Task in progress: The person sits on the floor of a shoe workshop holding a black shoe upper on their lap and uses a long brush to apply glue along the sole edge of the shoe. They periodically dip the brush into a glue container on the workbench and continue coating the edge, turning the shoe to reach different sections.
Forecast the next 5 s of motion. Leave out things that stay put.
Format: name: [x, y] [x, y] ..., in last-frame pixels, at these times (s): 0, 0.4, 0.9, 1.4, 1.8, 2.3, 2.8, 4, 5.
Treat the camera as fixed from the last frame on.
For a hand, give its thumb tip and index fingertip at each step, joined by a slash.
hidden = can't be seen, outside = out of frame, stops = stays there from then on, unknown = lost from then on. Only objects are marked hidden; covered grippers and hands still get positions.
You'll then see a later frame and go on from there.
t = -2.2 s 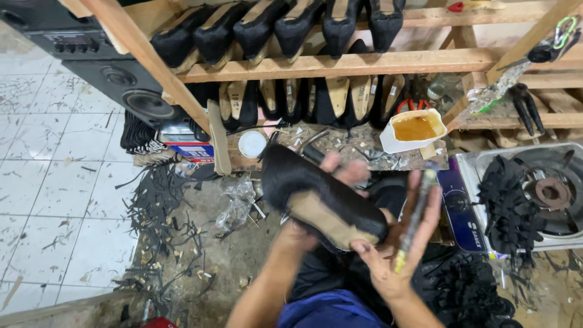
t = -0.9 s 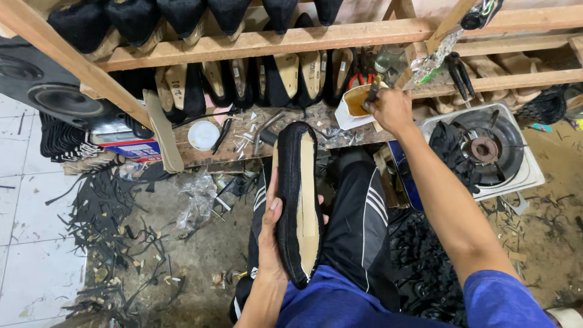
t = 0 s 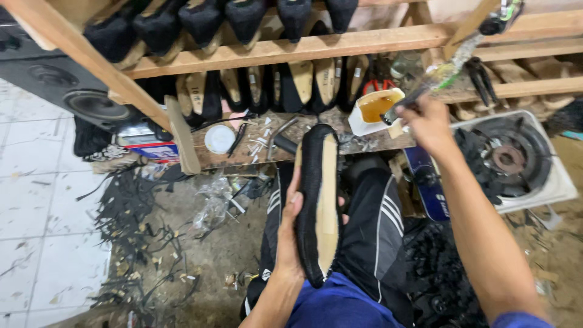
black pointed shoe on a last: [319, 202] [334, 199] [329, 198] [330, 198] [329, 196] [330, 196] [331, 195] [318, 201] [329, 182]
long glue brush with yellow-tipped handle: [412, 97] [417, 174] [419, 176] [408, 189] [411, 203] [405, 247] [405, 241] [429, 82] [444, 141]
left hand: [297, 197]/[301, 164] [313, 201]/[312, 161] [312, 206]/[309, 161] [313, 207]/[308, 161] [312, 205]/[307, 160] [311, 201]/[308, 158] [315, 199]/[310, 155] [295, 207]/[304, 169] [307, 187]/[309, 152]
right hand: [398, 109]/[401, 107] [374, 169]/[380, 154] [370, 175]/[372, 157] [364, 181]/[367, 164] [366, 192]/[368, 178] [362, 212]/[364, 205] [370, 224]/[364, 202] [401, 94]/[401, 87] [402, 159]/[405, 145]

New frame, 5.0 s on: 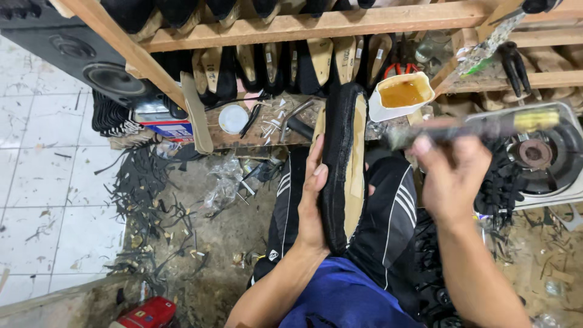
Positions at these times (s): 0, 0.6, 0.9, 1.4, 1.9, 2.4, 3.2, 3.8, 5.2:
black pointed shoe on a last: [343, 167] [347, 168] [348, 166] [350, 168] [355, 171] [354, 173] [353, 170] [356, 171] [340, 176]
long glue brush with yellow-tipped handle: [469, 129] [437, 185] [438, 176] [439, 193] [433, 241] [431, 237] [417, 276] [424, 184] [450, 80]
left hand: [320, 170]/[325, 135] [330, 178]/[326, 132] [330, 176]/[329, 131] [330, 173]/[335, 132] [333, 171]/[338, 134] [333, 168]/[342, 134] [329, 156]/[340, 133] [335, 161]/[343, 133] [355, 208]/[305, 151]
right hand: [421, 146]/[426, 132] [383, 182]/[386, 166] [386, 180]/[384, 165] [401, 175]/[392, 164] [385, 206]/[383, 199] [392, 212]/[386, 191] [381, 243]/[370, 222] [386, 216]/[379, 200] [423, 87]/[425, 85]

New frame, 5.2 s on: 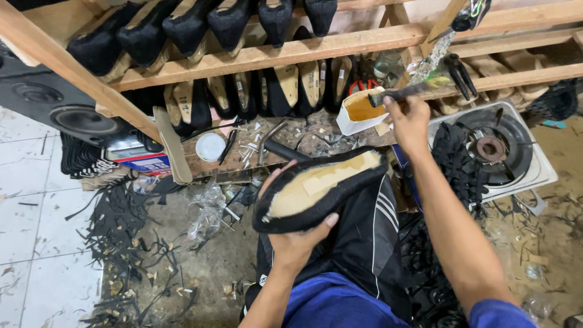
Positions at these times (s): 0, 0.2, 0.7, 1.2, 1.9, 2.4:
black pointed shoe on a last: [319, 190] [320, 198] [321, 190] [335, 177] stops
long glue brush with yellow-tipped handle: [407, 91] [387, 90] [392, 93] [415, 177] [422, 175] [425, 197]
left hand: [337, 219]/[283, 170] [345, 223]/[292, 183] [348, 211]/[302, 179] [358, 198]/[320, 171] stops
right hand: [385, 100]/[386, 97] [373, 105]/[379, 102] [384, 110]/[395, 106] [366, 179]/[372, 163] [372, 186]/[371, 171] [372, 206]/[373, 189]

